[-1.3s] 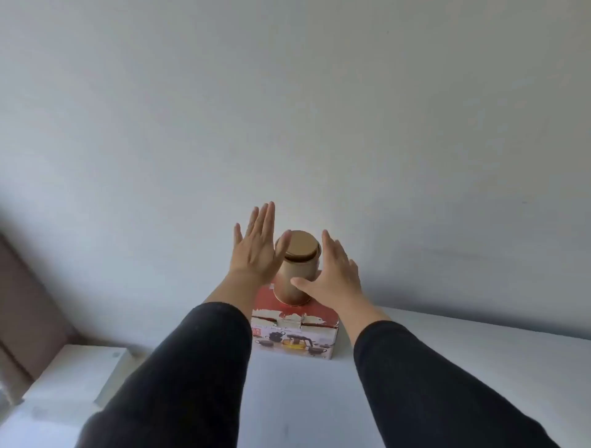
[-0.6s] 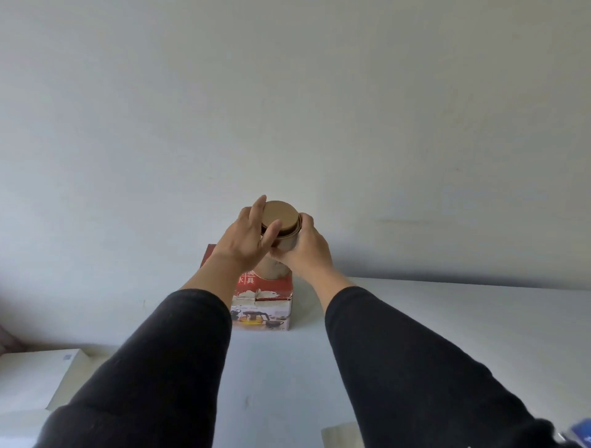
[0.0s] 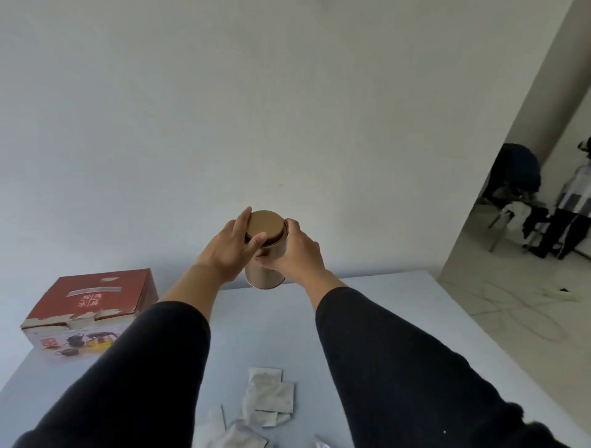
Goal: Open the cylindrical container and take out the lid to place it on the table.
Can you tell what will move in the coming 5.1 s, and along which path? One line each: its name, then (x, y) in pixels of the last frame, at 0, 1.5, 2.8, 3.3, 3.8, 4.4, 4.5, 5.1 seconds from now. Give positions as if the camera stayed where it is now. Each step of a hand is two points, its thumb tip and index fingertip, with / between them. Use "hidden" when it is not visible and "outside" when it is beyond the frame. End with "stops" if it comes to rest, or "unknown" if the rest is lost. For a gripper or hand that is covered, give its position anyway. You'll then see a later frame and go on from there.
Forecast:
bronze cylindrical canister: (266, 259) (370, 279) (368, 283) stops
round bronze canister lid: (266, 226) (369, 262) (366, 265) (367, 260) (370, 254) (386, 293) (381, 307) (369, 323)
left hand: (266, 231)/(250, 205) (376, 264)/(358, 250) (383, 276)/(361, 260) (383, 278)/(360, 260) (381, 284)/(355, 263) (364, 278)/(370, 292) (366, 285)/(373, 300) (358, 300)/(362, 315)
right hand: (255, 254)/(280, 227) (369, 279)/(376, 260) (367, 268)/(368, 256) (369, 258)/(367, 251) (369, 246)/(369, 242) (383, 297)/(394, 278) (379, 310)/(389, 293) (368, 325)/(377, 307)

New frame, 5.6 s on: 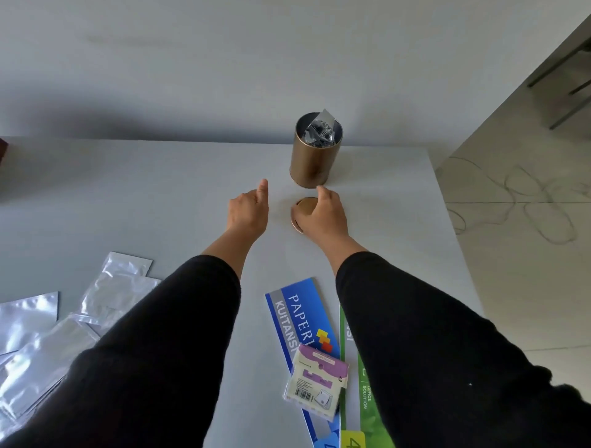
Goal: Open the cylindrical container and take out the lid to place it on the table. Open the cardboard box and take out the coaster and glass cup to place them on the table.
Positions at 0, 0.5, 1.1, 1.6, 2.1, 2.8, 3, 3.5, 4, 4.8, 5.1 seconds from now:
red cardboard box: (3, 150) (3, 150) (3, 150) (8, 150) (36, 155) outside outside outside outside outside outside
left hand: (264, 179)/(262, 211) (22, 155)/(33, 210) outside outside outside outside outside outside outside outside outside
right hand: (292, 205)/(319, 185) (125, 169)/(176, 141) outside outside outside outside outside outside outside outside outside

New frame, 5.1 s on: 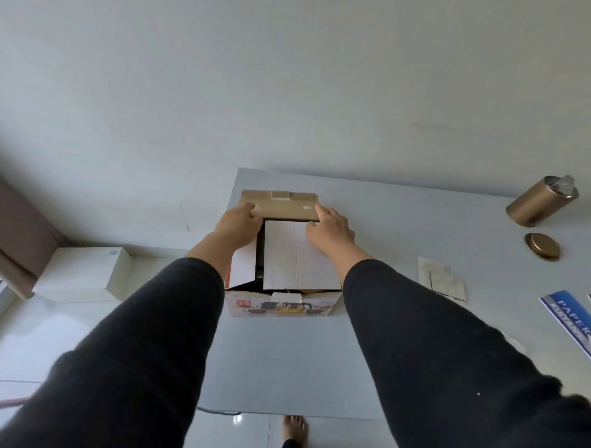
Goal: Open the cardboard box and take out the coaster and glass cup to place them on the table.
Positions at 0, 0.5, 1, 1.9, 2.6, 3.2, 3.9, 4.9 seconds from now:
round wooden coaster: hidden hidden hidden (272, 238) (272, 238) (279, 237) hidden (278, 206)
round wooden coaster: hidden hidden hidden (314, 268) (310, 265) (307, 264) (306, 264) (311, 250)
left hand: (255, 214)/(254, 207) (239, 203)/(239, 189) (215, 234)/(218, 216) (256, 268)/(244, 243) (262, 238)/(255, 224) (280, 234)/(266, 231) (272, 224)/(270, 223) (272, 190)/(266, 184)
right hand: (314, 221)/(317, 204) (256, 222)/(276, 192) (262, 241)/(267, 209) (354, 278)/(371, 266) (288, 281)/(311, 229) (289, 285)/(306, 238) (295, 288)/(304, 232) (294, 276)/(311, 227)

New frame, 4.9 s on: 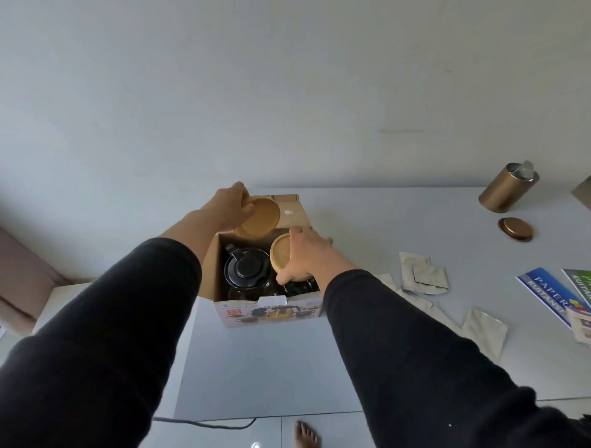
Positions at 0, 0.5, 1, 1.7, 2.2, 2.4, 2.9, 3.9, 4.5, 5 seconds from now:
round wooden coaster: (257, 218) (301, 198) (382, 189) (395, 197) (397, 197) (395, 197) (403, 200) (406, 227) stops
round wooden coaster: (292, 256) (353, 235) (432, 203) (426, 200) (430, 201) (429, 201) (444, 200) (446, 227) stops
left hand: (250, 204)/(244, 200) (285, 189)/(286, 196) (366, 183)/(368, 185) (385, 189)/(382, 187) (409, 207)/(393, 183) (407, 208)/(392, 185) (417, 210)/(395, 184) (421, 235)/(400, 207) (384, 196)/(364, 179) (281, 240)/(273, 239)
right hand: (278, 281)/(290, 235) (339, 256)/(355, 212) (425, 216)/(431, 189) (418, 210)/(422, 189) (425, 211)/(420, 191) (426, 211)/(420, 190) (435, 210)/(439, 183) (435, 237)/(443, 211) (409, 203)/(417, 178) (315, 231)/(308, 220)

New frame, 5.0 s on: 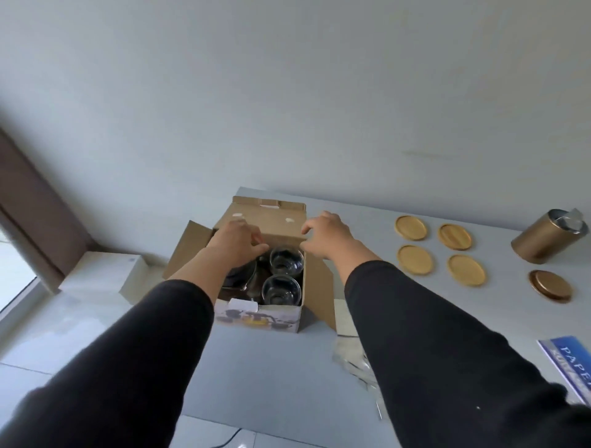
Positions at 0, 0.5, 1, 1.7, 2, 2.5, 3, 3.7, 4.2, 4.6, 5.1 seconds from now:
glass cup with black handle: (281, 292) (281, 292) (279, 291) (278, 278) (284, 251) (371, 224) (419, 220) stops
glass cup with black handle: (286, 262) (283, 262) (283, 260) (287, 242) (313, 217) (421, 216) (469, 225) (462, 229) stops
left hand: (267, 245)/(261, 243) (276, 274)/(266, 274) (275, 275)/(263, 273) (273, 256)/(265, 252) (278, 229)/(268, 226) (363, 201)/(355, 197) (412, 202)/(403, 197) (410, 205)/(401, 202) (412, 205)/(402, 202) (408, 191)/(400, 192) (322, 218)/(315, 218)
right hand: (304, 243)/(301, 231) (296, 268)/(289, 261) (295, 268)/(290, 266) (301, 247)/(294, 246) (325, 221)/(318, 221) (436, 222)/(425, 224) (483, 231)/(474, 233) (477, 252)/(474, 247) (472, 235)/(465, 234) (470, 226)/(467, 221) (383, 220)/(378, 217)

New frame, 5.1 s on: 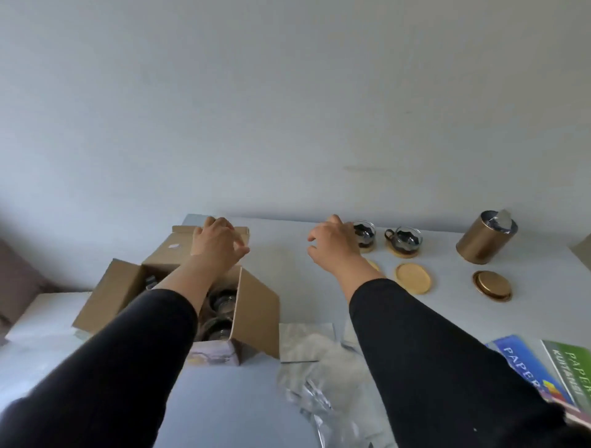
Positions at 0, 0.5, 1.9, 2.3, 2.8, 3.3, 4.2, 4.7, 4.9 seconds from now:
glass cup with black handle: (224, 302) (224, 302) (218, 299) (215, 273) (276, 261) (283, 270) (301, 253) (395, 260) (418, 263)
glass cup with black handle: (218, 331) (218, 331) (218, 331) (218, 331) (218, 331) (215, 330) (223, 267) (336, 260) (362, 262)
left hand: (250, 244)/(245, 244) (209, 312)/(201, 304) (192, 313)/(182, 278) (187, 303)/(183, 288) (206, 295)/(210, 291) (216, 311)/(214, 304) (217, 237)/(226, 239) (341, 235)/(344, 241) (363, 240)/(363, 245)
right hand: (311, 241)/(308, 237) (228, 276)/(227, 278) (221, 292)/(225, 293) (216, 276)/(221, 274) (285, 264)/(285, 272) (294, 270)/(294, 279) (312, 255)/(310, 261) (415, 261)/(409, 267) (433, 265)/(431, 272)

